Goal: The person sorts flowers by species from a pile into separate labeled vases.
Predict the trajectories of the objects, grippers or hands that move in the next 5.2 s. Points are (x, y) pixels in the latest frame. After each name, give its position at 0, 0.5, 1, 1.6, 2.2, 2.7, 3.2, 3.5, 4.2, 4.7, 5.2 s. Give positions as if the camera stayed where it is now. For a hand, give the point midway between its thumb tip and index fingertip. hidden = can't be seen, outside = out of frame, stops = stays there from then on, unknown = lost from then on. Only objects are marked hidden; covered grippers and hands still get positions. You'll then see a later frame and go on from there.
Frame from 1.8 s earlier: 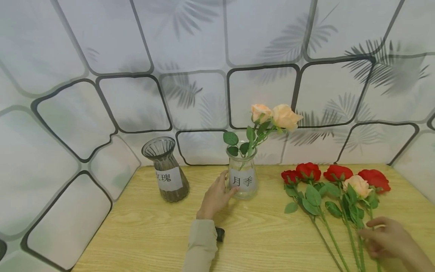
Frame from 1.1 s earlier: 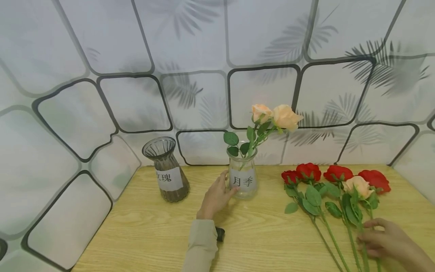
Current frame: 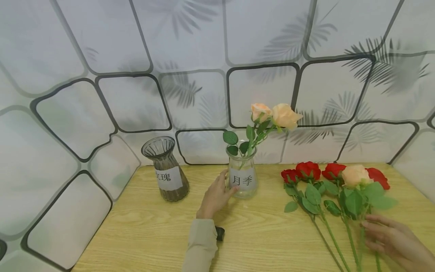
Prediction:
peach rose: (358, 196) (372, 193) (366, 181) (360, 169) (347, 154) (333, 144) (329, 140) (328, 138) (289, 133) (264, 133) (262, 134)
right hand: (361, 219) (364, 207) unknown

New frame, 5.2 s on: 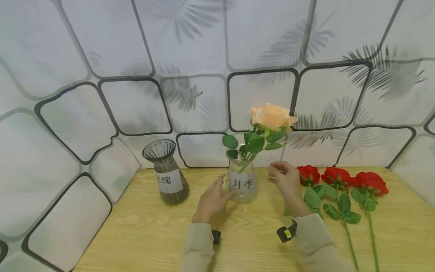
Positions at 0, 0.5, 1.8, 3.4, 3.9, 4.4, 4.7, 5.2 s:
red rose: (341, 200) (341, 200) (341, 200) hidden hidden (342, 190) (341, 187) (328, 191)
left hand: (230, 181) (194, 183) (157, 180) (165, 181) stops
right hand: (270, 165) (304, 174) (354, 200) unknown

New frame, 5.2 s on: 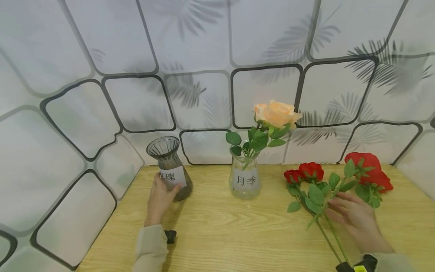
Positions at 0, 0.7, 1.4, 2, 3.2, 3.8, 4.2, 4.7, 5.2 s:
red rose: (341, 185) (330, 178) (317, 172) (307, 168) (282, 157) (270, 142) (251, 132) (231, 124) (223, 119)
right hand: (333, 196) (314, 187) (298, 179) (283, 176) (250, 164) (235, 148) (219, 139) (200, 135) (196, 130)

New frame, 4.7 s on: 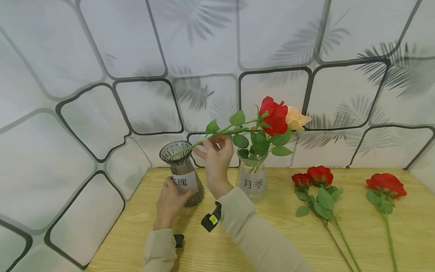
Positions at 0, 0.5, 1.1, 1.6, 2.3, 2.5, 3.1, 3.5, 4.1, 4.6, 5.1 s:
red rose: (239, 127) (231, 121) (223, 122) (209, 124) (203, 128) (203, 128) (183, 147) stops
right hand: (208, 138) (204, 133) (199, 139) (194, 143) (195, 145) (197, 146) (197, 148) (213, 158) (232, 169) (251, 176) (272, 180)

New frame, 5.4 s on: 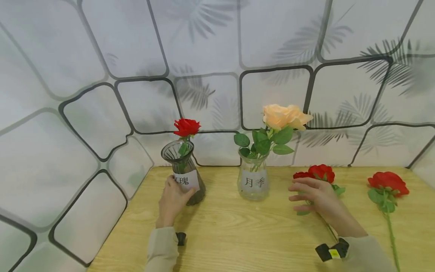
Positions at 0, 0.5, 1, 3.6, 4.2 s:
red rose: (386, 202) (386, 202) (386, 202) hidden (374, 199)
right hand: (290, 182) (321, 185) (365, 193) unknown

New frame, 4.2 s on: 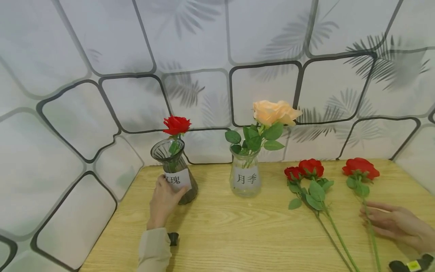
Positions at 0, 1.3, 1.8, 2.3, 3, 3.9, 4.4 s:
red rose: (362, 191) (369, 181) (357, 175) (341, 171) (320, 167) (301, 166) (292, 165)
right hand: (367, 208) (351, 192) (339, 187) (323, 178) (299, 174) (275, 173) (266, 170)

